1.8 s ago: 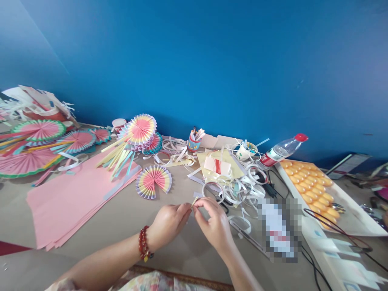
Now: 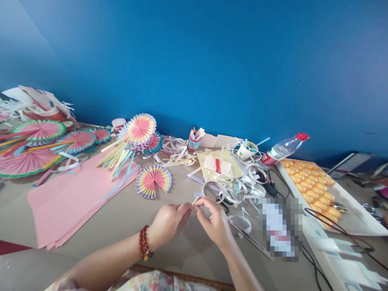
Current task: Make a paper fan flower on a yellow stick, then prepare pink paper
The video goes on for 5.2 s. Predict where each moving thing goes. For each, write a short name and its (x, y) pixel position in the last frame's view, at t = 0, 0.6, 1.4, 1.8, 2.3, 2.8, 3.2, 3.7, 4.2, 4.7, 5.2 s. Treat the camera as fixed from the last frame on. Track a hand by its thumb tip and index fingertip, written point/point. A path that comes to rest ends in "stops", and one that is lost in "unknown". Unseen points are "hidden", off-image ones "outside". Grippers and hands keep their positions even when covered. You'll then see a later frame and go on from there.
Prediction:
yellow paper stick: (194, 202) (194, 202) (188, 204) (180, 222) (197, 222) (198, 222) (155, 202) stops
left hand: (189, 211)/(190, 213) (188, 211)/(188, 212) (189, 205)/(190, 213) (194, 211)/(195, 220) (191, 219)/(198, 217) (191, 219)/(196, 216) (188, 228)/(195, 223) (187, 235)/(190, 234) (188, 234)/(186, 236) stops
right hand: (198, 206)/(196, 211) (199, 207)/(196, 211) (215, 201)/(212, 204) (208, 204)/(208, 210) (206, 219)/(203, 223) (209, 227)/(209, 227) (203, 235)/(203, 239) (199, 235)/(202, 244) (199, 232)/(202, 242) (199, 231)/(202, 240) (200, 231)/(202, 239)

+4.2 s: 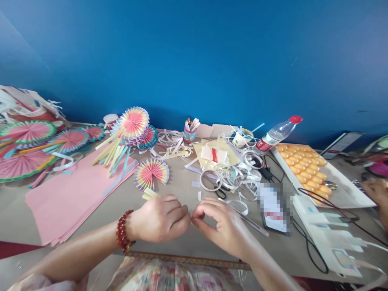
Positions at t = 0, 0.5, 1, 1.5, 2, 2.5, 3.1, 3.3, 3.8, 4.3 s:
left hand: (186, 219)/(184, 221) (187, 218)/(184, 221) (188, 218)/(185, 220) (186, 216)/(184, 219) (187, 214)/(183, 217) (186, 211)/(182, 214) (185, 210)/(182, 213) (185, 210)/(182, 213) (184, 204)/(181, 208) (185, 206)/(183, 209)
right hand: (197, 217)/(199, 225) (197, 216)/(199, 223) (197, 215)/(200, 222) (197, 215)/(199, 221) (198, 213)/(198, 218) (197, 212)/(198, 216) (198, 211)/(197, 215) (197, 211)/(196, 214) (203, 205)/(200, 209) (197, 207)/(196, 211)

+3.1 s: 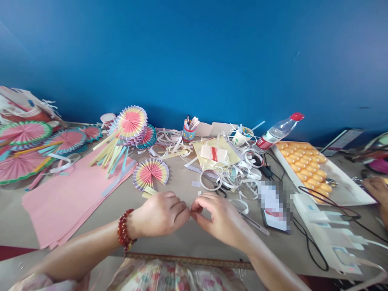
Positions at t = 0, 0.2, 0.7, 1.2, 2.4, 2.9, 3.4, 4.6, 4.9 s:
yellow paper stick: (149, 192) (149, 191) (148, 191) (149, 192) (182, 195) (181, 204) (184, 209) (188, 198) (182, 199)
left hand: (185, 211)/(182, 215) (185, 212)/(182, 214) (184, 205)/(181, 209) (185, 207)/(183, 210) (178, 197)/(178, 199) (182, 189)/(179, 193) (181, 193)/(180, 196) (181, 195)/(180, 200) (179, 199)/(178, 203)
right hand: (198, 212)/(197, 216) (197, 212)/(196, 215) (203, 206)/(200, 210) (197, 208)/(196, 212) (217, 189)/(211, 187) (187, 201)/(187, 193) (183, 204)/(185, 208) (186, 201)/(186, 198) (184, 201)/(184, 206)

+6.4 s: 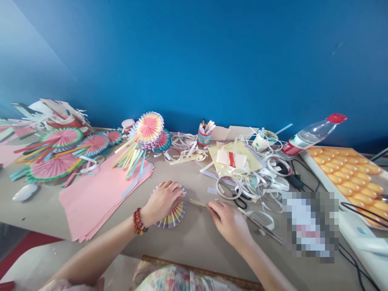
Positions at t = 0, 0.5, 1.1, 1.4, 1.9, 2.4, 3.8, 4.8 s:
yellow paper stick: (206, 205) (204, 203) (197, 203) (194, 201) (193, 199) stops
left hand: (181, 198)/(184, 197) (181, 201)/(183, 199) (182, 203)/(184, 200) (181, 203)/(183, 201) (180, 203)/(182, 201) (180, 202)/(182, 201) (180, 206)/(182, 200) (181, 200)/(179, 201)
right hand: (213, 207)/(210, 212) (209, 203)/(207, 209) (201, 203)/(201, 208) (197, 200)/(197, 206) (197, 198)/(197, 203) stops

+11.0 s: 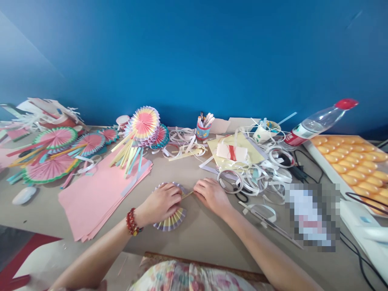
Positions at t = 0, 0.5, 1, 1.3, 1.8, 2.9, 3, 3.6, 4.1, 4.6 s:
left hand: (180, 205)/(180, 207) (172, 207)/(182, 202) (172, 207)/(182, 198) (174, 205)/(182, 199) (175, 206)/(180, 204) (178, 204)/(177, 205) (179, 204)/(178, 205) (178, 201)/(177, 203) (177, 200)/(179, 200) (180, 198)/(178, 200)

